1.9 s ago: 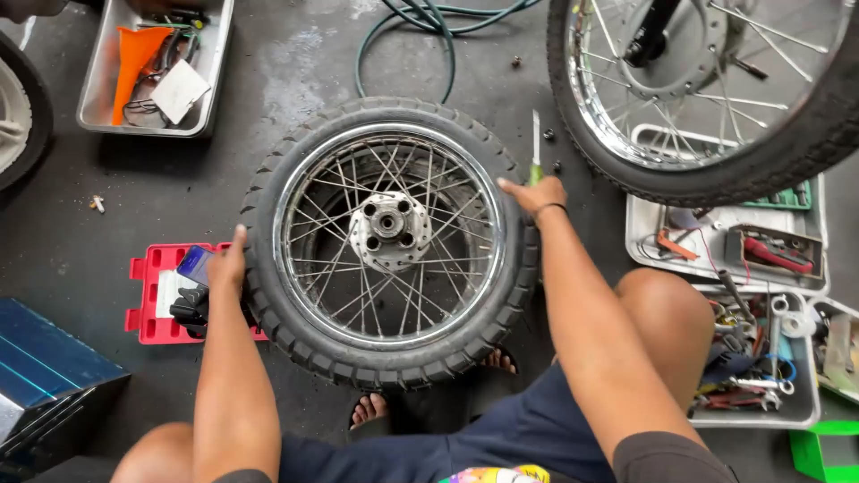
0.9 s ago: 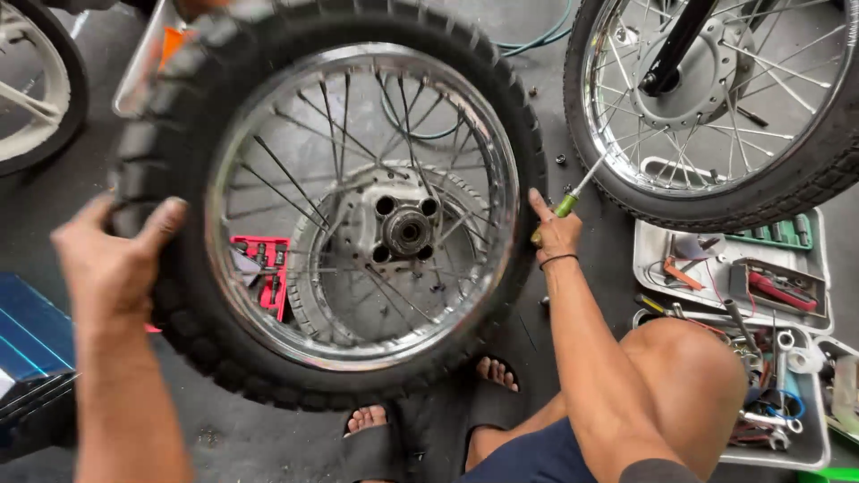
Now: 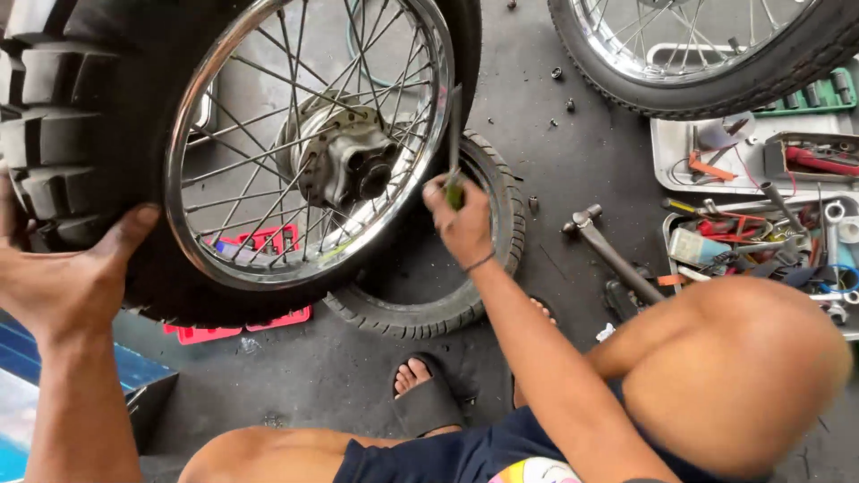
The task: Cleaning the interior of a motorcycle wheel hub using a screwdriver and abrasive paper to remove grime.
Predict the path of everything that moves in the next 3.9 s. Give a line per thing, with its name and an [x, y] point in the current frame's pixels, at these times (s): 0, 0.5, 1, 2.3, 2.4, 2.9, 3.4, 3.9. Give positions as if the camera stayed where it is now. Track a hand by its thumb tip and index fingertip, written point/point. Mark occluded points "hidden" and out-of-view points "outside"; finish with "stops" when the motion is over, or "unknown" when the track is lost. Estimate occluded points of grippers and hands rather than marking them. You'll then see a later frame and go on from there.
spoked motorcycle wheel with knobby tire: [262, 141] [257, 160] [260, 163] [258, 161] [256, 163] [261, 173] [269, 182] [278, 174]
green-handled screwdriver: [454, 161] [355, 228] [357, 231] [389, 227] [387, 227] [421, 235] [460, 213] [447, 229]
left hand: [146, 207]/[36, 165] [130, 247]/[88, 248] [138, 259]/[85, 240] [139, 256]/[79, 235] [135, 255]/[80, 240] [141, 264]/[107, 257] [207, 309]/[124, 276] [216, 298]/[136, 269]
right hand: [430, 190]/[430, 191] [368, 254]/[380, 204] [363, 263]/[380, 205] [362, 264]/[368, 203] [375, 265]/[386, 215] [438, 265]/[435, 226] [489, 226]/[464, 211] [479, 253]/[458, 228]

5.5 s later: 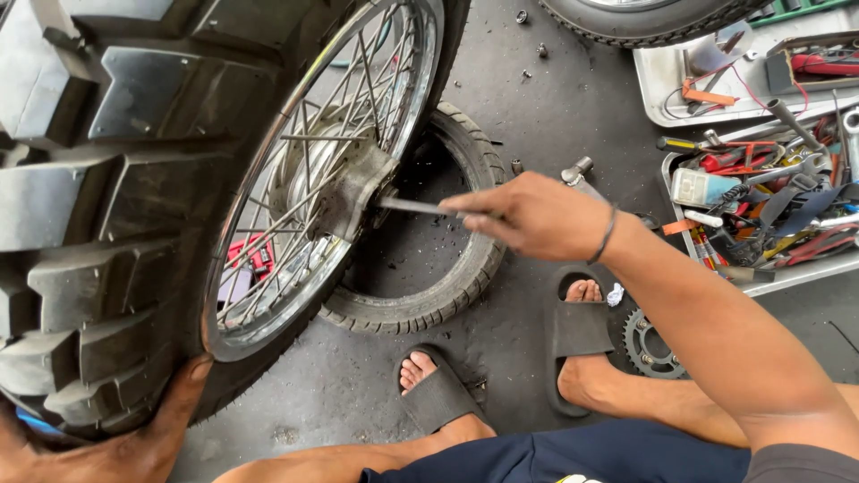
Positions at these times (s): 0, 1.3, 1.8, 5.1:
spoked motorcycle wheel with knobby tire: [228, 188] [251, 158] [261, 176] hidden
green-handled screwdriver: [436, 209] [417, 221] [422, 226] [442, 193]
left hand: [200, 385]/[115, 329] [193, 347]/[0, 319] [202, 347]/[14, 314] unknown
right hand: [466, 225]/[443, 207] [446, 244]/[424, 221] [442, 247]/[421, 226] [470, 205]/[453, 196]

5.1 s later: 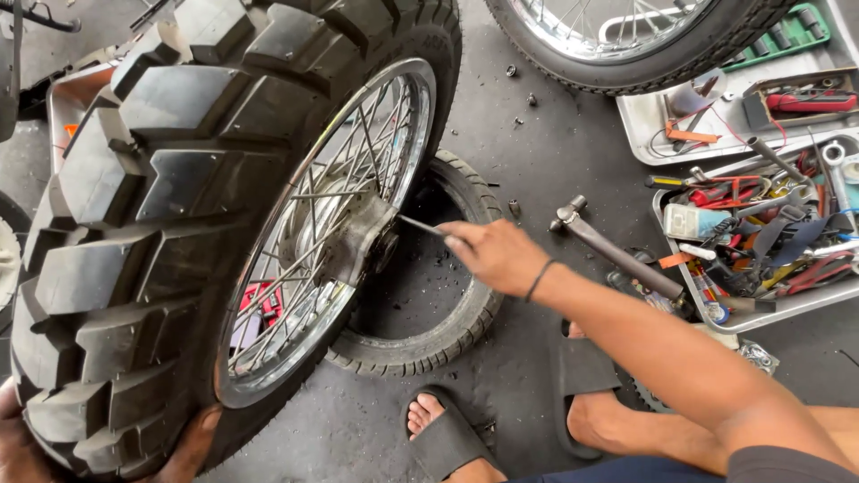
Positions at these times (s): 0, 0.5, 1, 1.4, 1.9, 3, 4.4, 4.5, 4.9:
spoked motorcycle wheel with knobby tire: hidden hidden hidden [245, 213] [256, 211] [242, 224] [255, 224] [256, 229] [257, 234]
green-handled screwdriver: [432, 229] [419, 237] [420, 225] [412, 232] [426, 231] [400, 280] [388, 298] [385, 295] [394, 296]
right hand: [460, 239]/[443, 231] [445, 253]/[428, 233] [441, 247]/[423, 222] [441, 253]/[421, 223] [457, 243]/[435, 223] [419, 305]/[401, 286] [408, 323]/[390, 295] [414, 316]/[391, 286] [425, 304]/[400, 283]

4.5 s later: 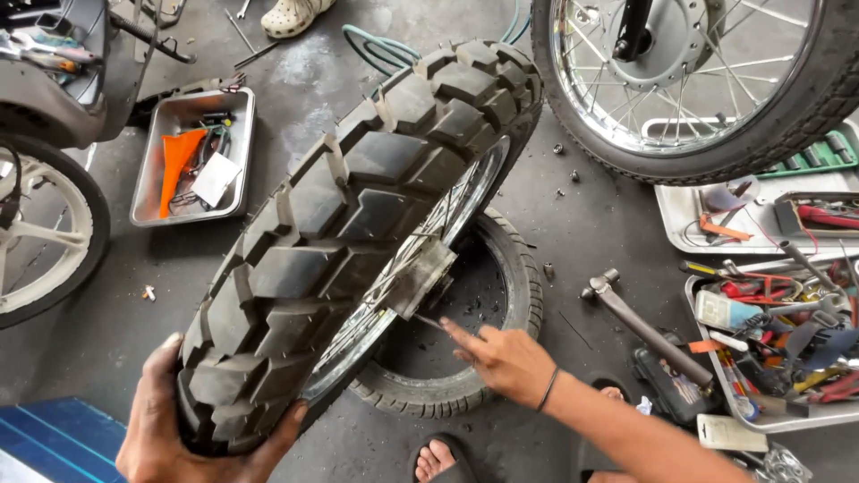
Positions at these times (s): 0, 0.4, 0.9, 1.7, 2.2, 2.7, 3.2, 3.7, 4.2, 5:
spoked motorcycle wheel with knobby tire: [362, 246] [362, 250] [353, 237] [317, 225] [344, 219] [377, 253] [426, 204] [407, 223] [366, 301] [379, 293]
green-handled screwdriver: [438, 326] [445, 328] [447, 322] [458, 316] [433, 303] [430, 315] [462, 307] [484, 301] [550, 280] [472, 316]
left hand: [295, 405]/[190, 334] [292, 408]/[195, 334] [281, 412]/[182, 323] [231, 360]/[125, 289] [249, 357]/[144, 277] [337, 331]/[222, 247] [315, 252]/[311, 218] [382, 313]/[299, 215] [341, 341]/[235, 217] [308, 284]/[193, 222]
right hand: [461, 350]/[444, 318] [473, 341]/[453, 317] [473, 336]/[456, 308] [482, 332]/[462, 313] [457, 325]/[445, 307] [462, 327]/[445, 316] unknown

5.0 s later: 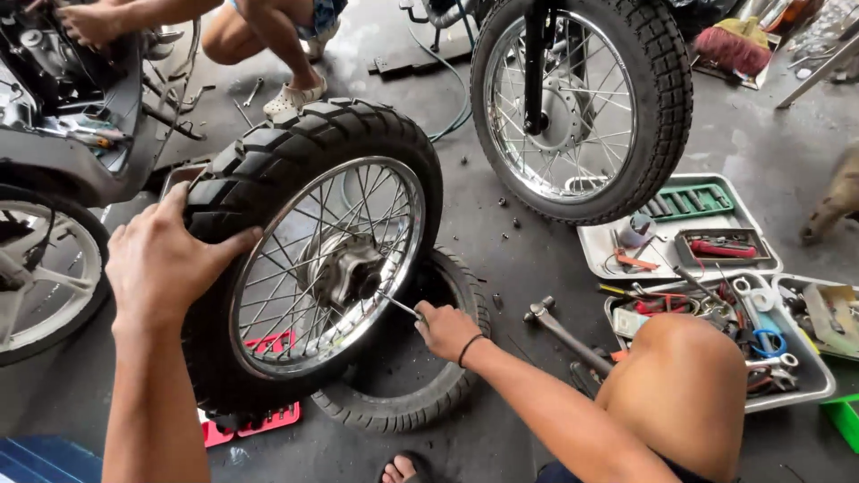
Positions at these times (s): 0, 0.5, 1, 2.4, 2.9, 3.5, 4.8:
spoked motorcycle wheel with knobby tire: [311, 258] [319, 281] [317, 265] [316, 252] [321, 246] [338, 222] [339, 221]
left hand: [256, 239]/[183, 194] [278, 263]/[211, 217] [312, 280]/[233, 218] [328, 286]/[250, 220] [334, 279]/[260, 211] [344, 276]/[269, 210] [335, 266]/[272, 206]
right hand: [422, 326]/[424, 314] [418, 337]/[405, 315] [423, 322]/[409, 310] [419, 322]/[401, 309] [421, 321]/[407, 305] [414, 303]/[407, 300] unknown

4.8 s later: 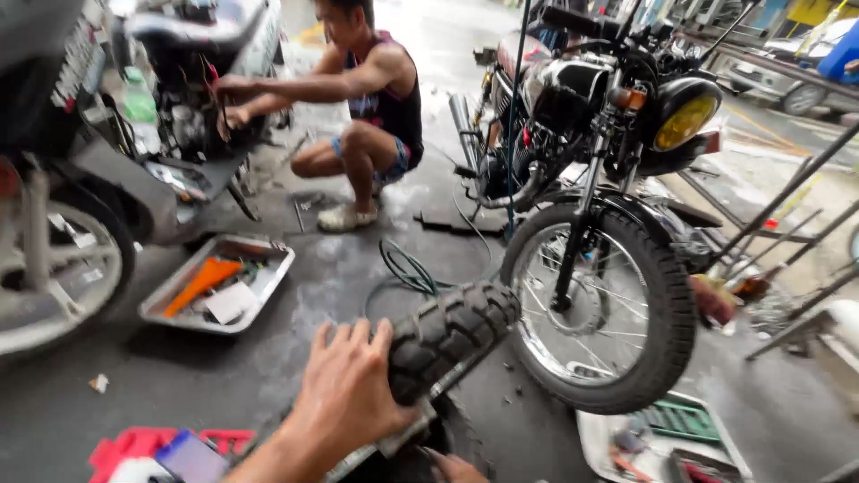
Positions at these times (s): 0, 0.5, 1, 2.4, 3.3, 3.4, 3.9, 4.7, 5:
spoked motorcycle wheel with knobby tire: [429, 365] [430, 365] [426, 366] [397, 382] [343, 363] [343, 359] [350, 380] [354, 397] [356, 397]
green-handled screwdriver: hidden hidden [434, 464] [420, 463] [399, 473] [395, 464] [379, 433] [367, 445] [378, 434]
left hand: [410, 405]/[379, 332] [413, 405]/[381, 321] [411, 403]/[378, 316] [397, 402]/[363, 313] [306, 298]/[272, 258] [304, 298]/[272, 258] [306, 307]/[271, 267] [313, 315]/[271, 272] [315, 317]/[272, 273]

